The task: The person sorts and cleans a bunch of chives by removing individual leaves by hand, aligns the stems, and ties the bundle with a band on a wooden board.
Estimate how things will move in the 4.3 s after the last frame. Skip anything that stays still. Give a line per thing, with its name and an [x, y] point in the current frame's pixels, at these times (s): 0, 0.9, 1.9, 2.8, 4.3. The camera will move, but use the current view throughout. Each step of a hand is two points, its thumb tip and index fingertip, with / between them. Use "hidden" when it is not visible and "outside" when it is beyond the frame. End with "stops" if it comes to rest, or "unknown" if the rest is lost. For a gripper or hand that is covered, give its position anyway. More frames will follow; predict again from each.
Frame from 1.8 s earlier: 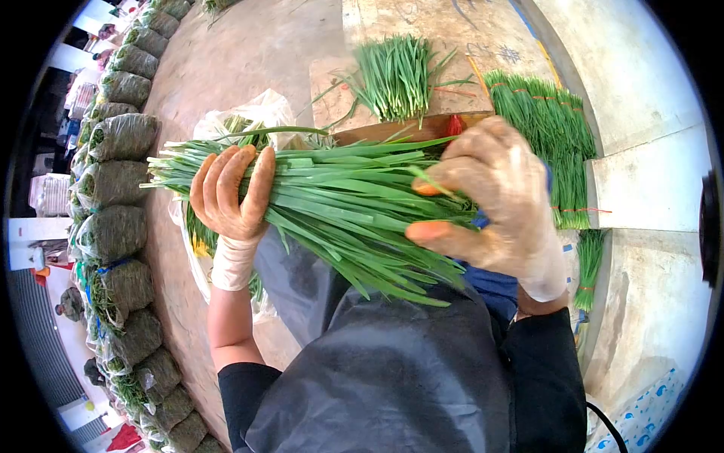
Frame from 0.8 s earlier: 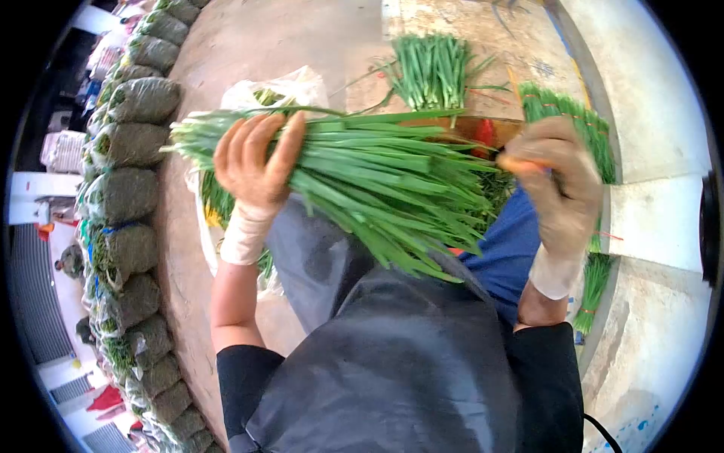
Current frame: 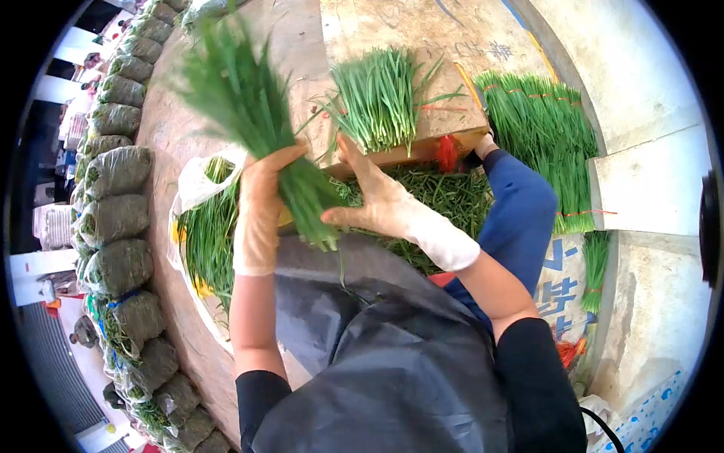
bunch of green chives: [262, 127] [371, 88] hidden hidden hidden
stack of aligned chives: [378, 100] [390, 85] [375, 92] stops
left hand: [295, 148]/[294, 137] [372, 106]/[341, 95] [351, 107]/[337, 102] [354, 108]/[343, 103] [378, 100]/[331, 93]
right hand: [328, 226]/[350, 132] [407, 109]/[420, 90] [409, 102]/[414, 85] [374, 129]/[368, 115] [379, 109]/[381, 106]

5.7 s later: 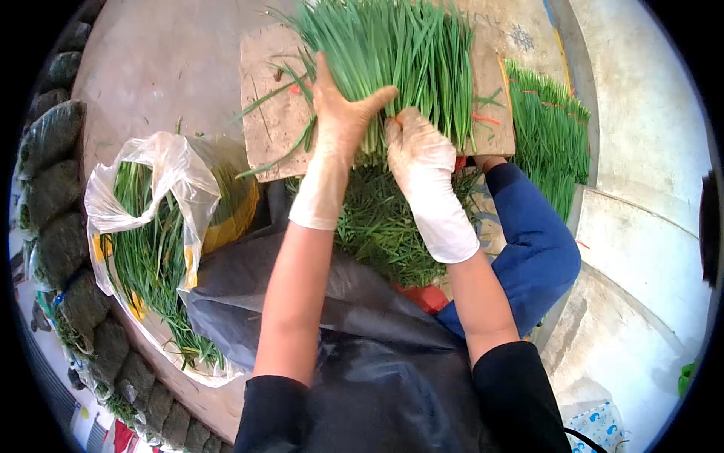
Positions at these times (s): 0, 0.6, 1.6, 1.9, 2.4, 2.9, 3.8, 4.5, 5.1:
stack of aligned chives: [390, 70] [391, 81] [393, 70] [402, 59] [402, 72] [396, 65] [387, 70] [387, 70] [385, 49]
left hand: [398, 94]/[315, 55] [354, 99]/[309, 62] [366, 93]/[341, 63] [399, 102]/[341, 48] [390, 98]/[333, 48] [407, 91]/[327, 49] [414, 225]/[421, 238] [367, 88]/[326, 76] [399, 107]/[355, 73]
right hand: [389, 120]/[401, 122] [477, 138]/[483, 128] [390, 125]/[405, 126] [396, 116]/[405, 119] [408, 240]/[411, 229] [411, 102]/[410, 99] [457, 282]/[433, 273] [460, 131]/[477, 121] [419, 112]/[432, 106]

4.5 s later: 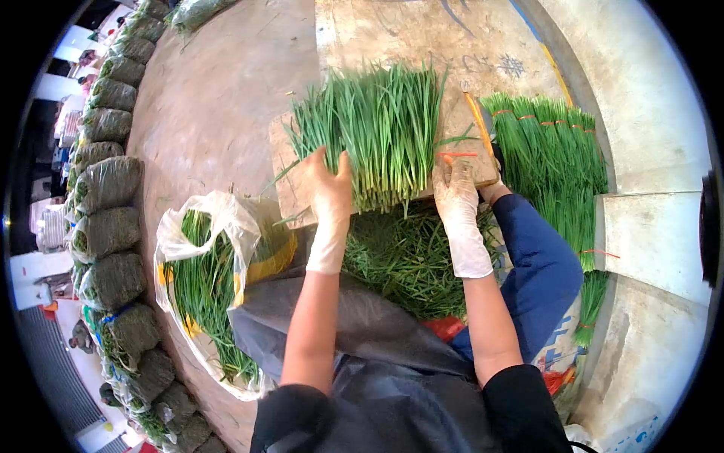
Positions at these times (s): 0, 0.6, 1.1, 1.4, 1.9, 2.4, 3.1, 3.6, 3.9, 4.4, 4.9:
stack of aligned chives: [376, 134] [368, 119] [369, 133] stops
clear plastic bag of chives: [213, 283] [213, 283] [216, 296] [225, 289] [217, 279] [211, 293] [211, 303] stops
bunch of long leafy chives: hidden hidden hidden hidden hidden [202, 256] [212, 294] [199, 281] [181, 290] [173, 322] [141, 390]
left hand: [347, 153]/[322, 148] [379, 162]/[344, 142] [231, 331]/[222, 312] [220, 349]/[213, 337] [204, 241]/[175, 233] [211, 261]/[185, 234] [236, 283]/[188, 261] [213, 286]/[189, 272] [194, 299]/[176, 282] [184, 320]/[173, 304] [125, 409]/[116, 388]
right hand: [434, 170]/[450, 158] [400, 162]/[414, 155] [290, 277]/[289, 257] [216, 275]/[219, 265] [164, 200]/[145, 177] [170, 201]/[159, 183] [259, 260]/[219, 239] [212, 270]/[170, 249] [185, 305]/[184, 253] [178, 338]/[153, 296] [209, 300]/[202, 281]

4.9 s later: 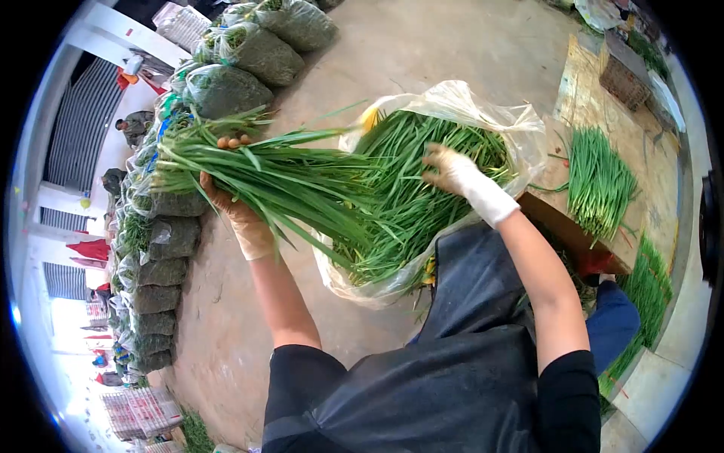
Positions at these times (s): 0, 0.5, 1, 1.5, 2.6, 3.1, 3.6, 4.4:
bunch of long leafy chives: [260, 176] [613, 174] [683, 248] [677, 264] [527, 305] [486, 305] [480, 295] [487, 293]
left hand: [200, 174]/[221, 141] [605, 175]/[609, 144] [652, 228]/[671, 234] [677, 292]/[679, 280] [496, 356]/[501, 342] [456, 346]/[458, 339] [449, 344]/[454, 326] [449, 335]/[454, 317]
right hand: [420, 176]/[419, 157] [588, 209]/[601, 162] [666, 242]/[668, 232] [655, 305]/[685, 289] [553, 285]/[555, 266] [548, 271]/[555, 261] [553, 274]/[560, 258] [601, 272]/[595, 271]

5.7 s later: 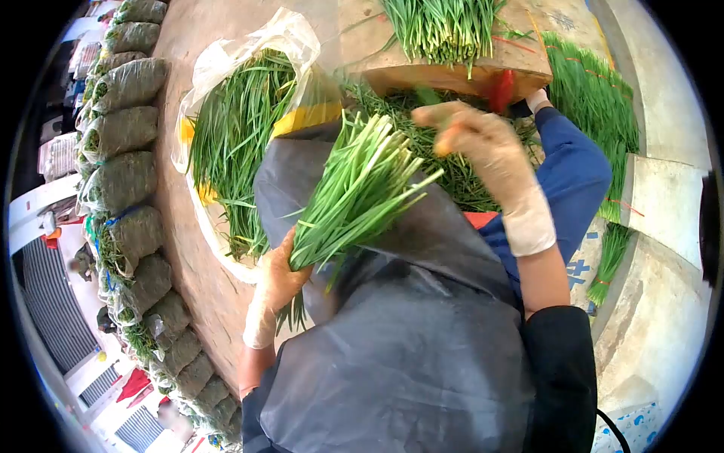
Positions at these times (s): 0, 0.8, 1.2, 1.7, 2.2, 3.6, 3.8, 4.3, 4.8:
bunch of long leafy chives: [348, 204] [337, 203] [326, 212] [323, 217] [329, 229] [324, 226] [325, 226] [325, 225] [329, 220]
left hand: [311, 265]/[302, 228] [283, 257]/[289, 216] [274, 262]/[279, 236] [276, 262]/[286, 247] [278, 263]/[289, 251] [278, 259]/[287, 241] [281, 259]/[289, 239] stops
right hand: [446, 141]/[435, 145] [406, 155]/[418, 134] [442, 109]/[430, 115] [360, 179]/[372, 173] [339, 168]/[341, 164] [344, 196]/[333, 185] [348, 196]/[334, 182] [346, 179]/[319, 171] [396, 126]/[390, 101]

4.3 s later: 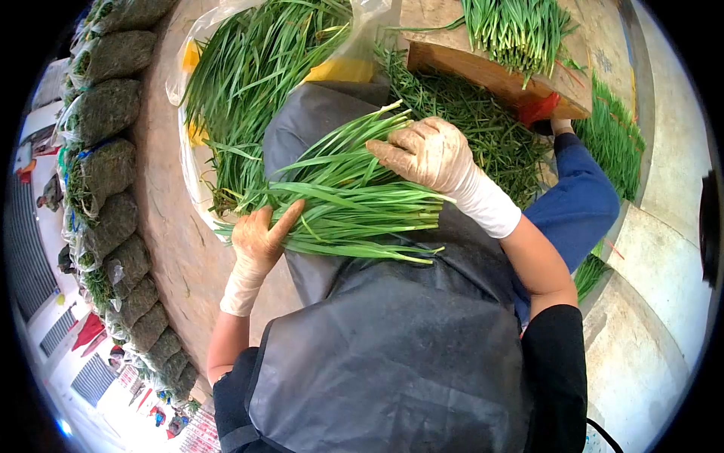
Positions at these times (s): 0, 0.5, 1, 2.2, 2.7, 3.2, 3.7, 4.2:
bunch of long leafy chives: [345, 198] [351, 194] [348, 193] [365, 192] [357, 191] [350, 190] [337, 181] [351, 204]
left hand: [281, 224]/[302, 199] [284, 223]/[304, 205] [282, 225]/[295, 204] [308, 233]/[298, 203] [303, 234]/[290, 201] [296, 227]/[283, 191] [304, 246]/[296, 212] [317, 272]/[313, 236]
right hand: [392, 155]/[368, 139] [451, 112]/[453, 85] [475, 114]/[486, 104] [440, 139]/[436, 138] [410, 156]/[406, 136] [471, 121]/[466, 118] [479, 125]/[469, 121] [537, 157]/[507, 153]

